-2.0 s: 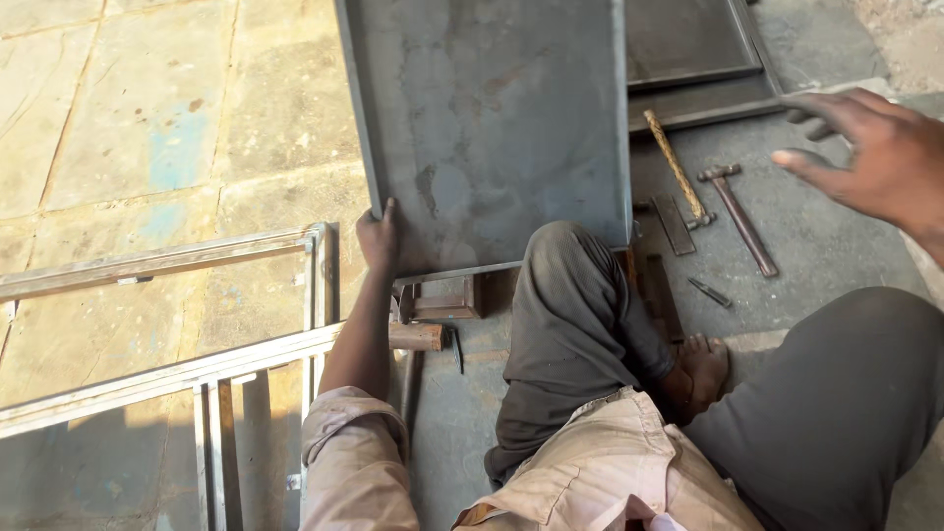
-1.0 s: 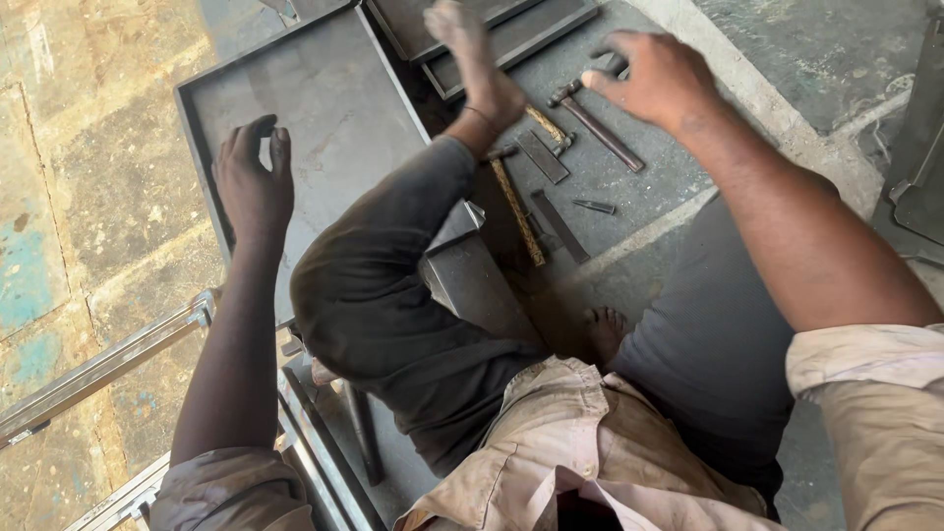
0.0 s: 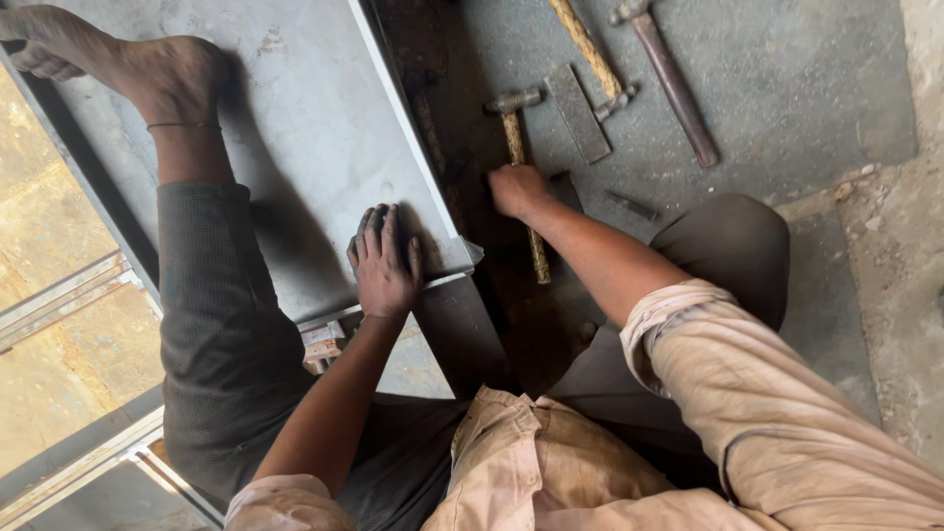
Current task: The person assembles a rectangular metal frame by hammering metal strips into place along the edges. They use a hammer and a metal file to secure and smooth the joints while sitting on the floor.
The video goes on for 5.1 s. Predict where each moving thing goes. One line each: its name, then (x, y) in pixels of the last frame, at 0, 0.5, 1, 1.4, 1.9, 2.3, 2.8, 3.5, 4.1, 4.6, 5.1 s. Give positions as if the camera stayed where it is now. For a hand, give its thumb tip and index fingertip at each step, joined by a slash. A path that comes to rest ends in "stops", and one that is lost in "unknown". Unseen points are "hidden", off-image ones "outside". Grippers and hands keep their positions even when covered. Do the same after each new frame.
ball-peen hammer with light yellow wooden handle: (587, 47) (587, 47) (587, 47) (587, 47) (587, 47) (587, 47) outside (601, 151) (564, 204) (658, 197) (582, 231)
short flat steel bar: hidden hidden hidden (580, 229) (383, 201) (386, 169) (431, 209) (435, 201) (439, 195) (445, 212) (441, 208)
left hand: (417, 239)/(395, 204) (427, 220)/(408, 187) (505, 244)/(482, 204) (483, 225)/(447, 184) (377, 208)/(349, 181) (385, 158)/(372, 141) (417, 217)/(396, 218) (432, 205)/(384, 213) (432, 202)/(388, 207) (435, 214)/(388, 220) (441, 210)/(394, 217)
right hand: (503, 193)/(505, 198) (502, 283)/(504, 282) (519, 253)/(526, 247) (550, 250)/(561, 239) (531, 146)/(553, 119) (566, 181)/(584, 162) outside (599, 176)/(602, 174) (604, 225)/(598, 201) (651, 205)/(650, 205) (596, 261)/(600, 262)

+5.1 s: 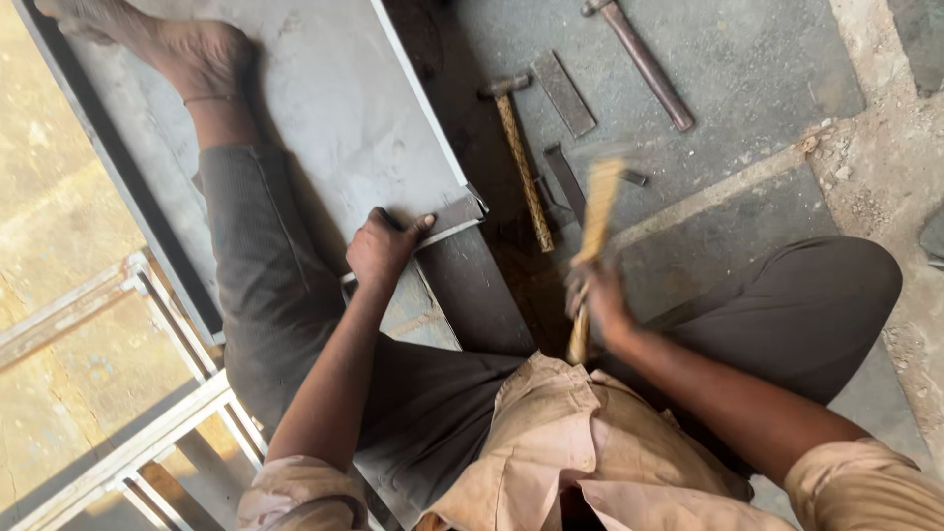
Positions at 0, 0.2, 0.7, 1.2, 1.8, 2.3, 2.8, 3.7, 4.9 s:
ball-peen hammer with light yellow wooden handle: (593, 248) (599, 248) (580, 249) (560, 253) (570, 250) (562, 249) (575, 226) (542, 250) (538, 212)
short flat steel bar: (435, 221) (435, 229) (439, 213) (444, 207) (437, 213) (426, 187) (423, 177) (429, 191) (431, 188)
left hand: (436, 224)/(388, 231) (434, 222)/(388, 231) (439, 216)/(391, 224) (441, 214)/(392, 220) (438, 212)/(390, 219) (423, 189)/(378, 201) (435, 194)/(400, 168) (425, 159)/(408, 186) (426, 166)/(410, 189)
right hand: (583, 267)/(587, 268) (587, 258)/(597, 226) (566, 271)/(582, 238) (550, 287)/(562, 253) (563, 272)/(577, 234) (553, 270)/(562, 229) (562, 237)/(561, 239) (533, 261)/(533, 264) (554, 241)/(566, 221)

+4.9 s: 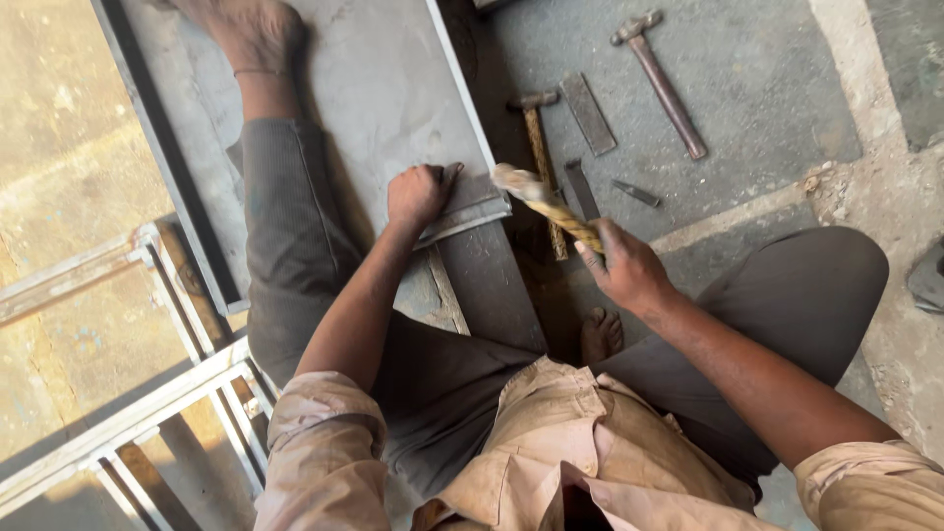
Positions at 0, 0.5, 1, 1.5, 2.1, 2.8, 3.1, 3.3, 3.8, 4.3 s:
ball-peen hammer with light yellow wooden handle: (563, 221) (558, 223) (565, 227) (572, 229) (563, 239) (564, 205) (601, 226) (580, 247) (571, 261) (609, 238)
short flat steel bar: (460, 192) (459, 203) (461, 186) (462, 190) (461, 199) (467, 171) (464, 172) (460, 190) (455, 194) (468, 173)
right hand: (583, 247)/(595, 228) (589, 247)/(603, 232) (591, 257)/(607, 244) (588, 252)/(603, 240) (585, 255)/(602, 240) (583, 246)/(604, 240) (585, 239)/(584, 253) (568, 254)/(570, 265) (566, 261)/(570, 269) (588, 252)/(586, 266)

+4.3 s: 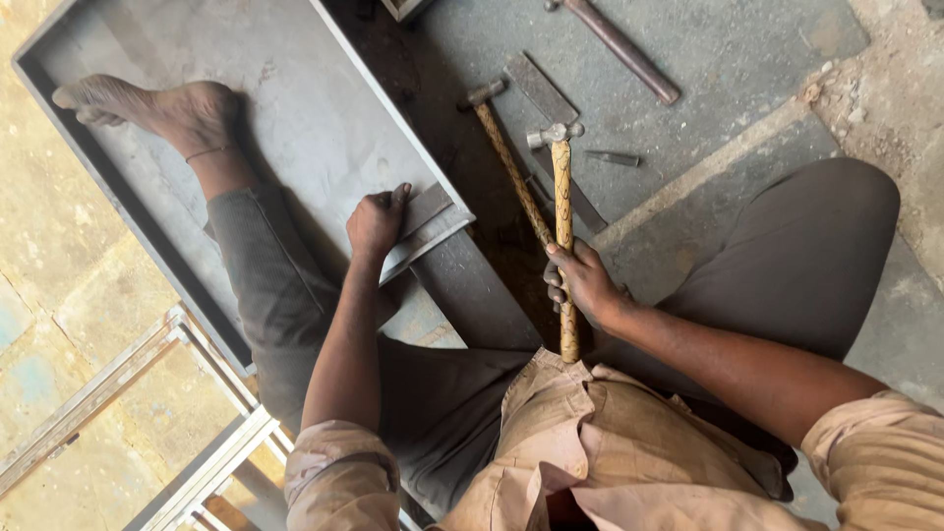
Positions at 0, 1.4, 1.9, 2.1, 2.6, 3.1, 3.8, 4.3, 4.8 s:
rectangular gray sheet-metal tray: (248, 152) (248, 152) (248, 152) (248, 152) (248, 152) (248, 152) (248, 152) (294, 217) (368, 279)
ball-peen hammer with light yellow wooden handle: (565, 236) (535, 227) (503, 225) (503, 219) (504, 227) (519, 250) (478, 220) (498, 232) (591, 166)
short flat steel bar: (419, 209) (421, 206) (421, 230) (418, 209) (418, 208) (424, 233) (396, 213) (384, 266) (473, 365)
left hand: (404, 198)/(395, 221) (408, 191)/(398, 217) (408, 189)/(397, 208) (408, 197)/(396, 223) (412, 202)/(398, 215) (411, 197)/(401, 218) (378, 206)/(366, 223) (452, 291)/(434, 284) (494, 386)/(462, 350)
right hand: (547, 256)/(552, 269) (525, 250)/(533, 254) (527, 252)/(540, 228) (534, 267)/(546, 237) (535, 265)/(545, 232) (549, 267)/(559, 233) (498, 285)/(510, 277) (520, 292)/(526, 276) (586, 275)/(597, 279)

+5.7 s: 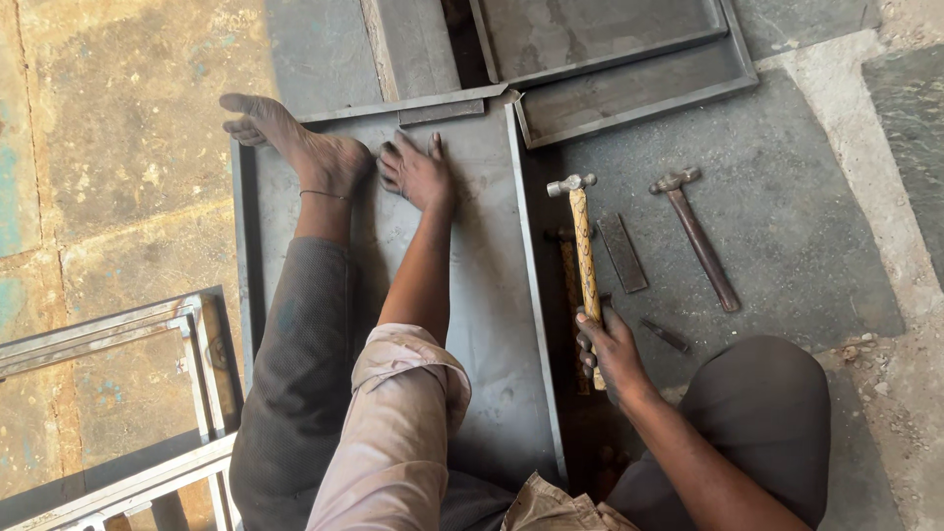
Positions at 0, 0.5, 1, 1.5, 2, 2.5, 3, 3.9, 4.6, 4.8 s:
ball-peen hammer with light yellow wooden handle: (586, 273) (650, 209) (560, 169) (612, 111) (595, 166) (636, 140) (666, 149) (546, 146) (533, 155) (532, 147)
left hand: (439, 139)/(391, 138) (445, 118)/(403, 121) (448, 111)/(405, 115) (444, 112)/(401, 116) (444, 112)/(403, 116) (440, 110)/(402, 113) stops
right hand: (579, 317)/(579, 324) (649, 219)/(640, 226) (566, 180)/(551, 175) (594, 152)/(587, 143) (593, 179)/(586, 181) (608, 157)/(609, 155) (618, 166)/(601, 179) (531, 194)/(543, 170) (527, 193)/(537, 164) (520, 199)/(528, 173)

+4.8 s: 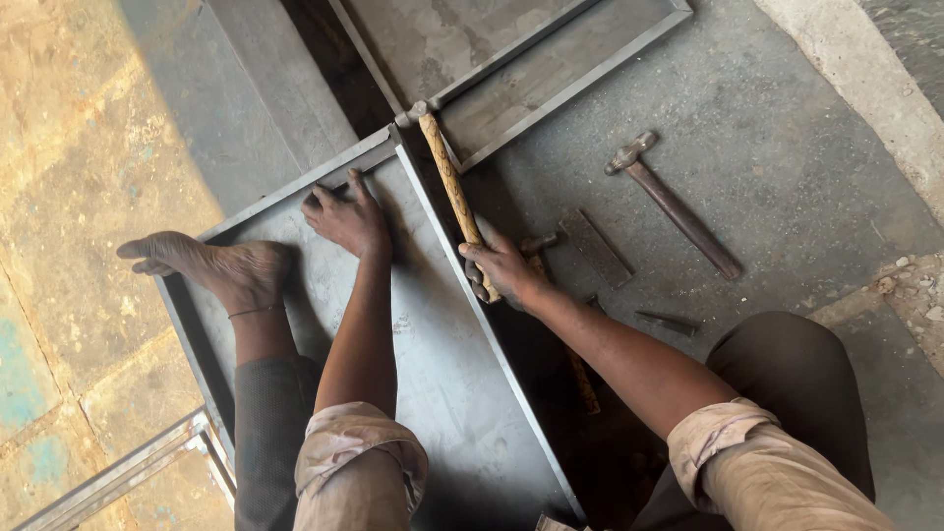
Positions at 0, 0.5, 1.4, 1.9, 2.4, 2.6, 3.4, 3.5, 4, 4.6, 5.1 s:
ball-peen hammer with light yellow wooden handle: (456, 196) (456, 203) (548, 166) (460, 223) (486, 201) (468, 216) (436, 316) (420, 368) (435, 324) (468, 317) (558, 231)
short flat steel bar: (357, 167) (360, 170) (362, 175) (358, 182) (355, 184) (357, 187) (431, 295) (458, 313) (487, 325) (472, 339) (379, 197)
left hand: (351, 179)/(314, 195) (358, 168)/(319, 195) (369, 179)/(329, 199) (366, 177)/(331, 198) (358, 182)/(314, 200) (354, 178)/(319, 199) (447, 320)/(411, 297) (459, 340)/(439, 315) (482, 348)/(456, 327) (462, 355)/(452, 324) (407, 204)/(374, 180)
right hand: (458, 257)/(463, 220) (459, 255)/(461, 218) (508, 233)/(548, 200) (463, 268)/(469, 225) (472, 258)/(489, 213) (460, 269)/(472, 217) (457, 361)/(445, 318) (445, 406)/(428, 375) (444, 342)/(441, 333) (485, 340)/(481, 328) (569, 287)/(581, 296)

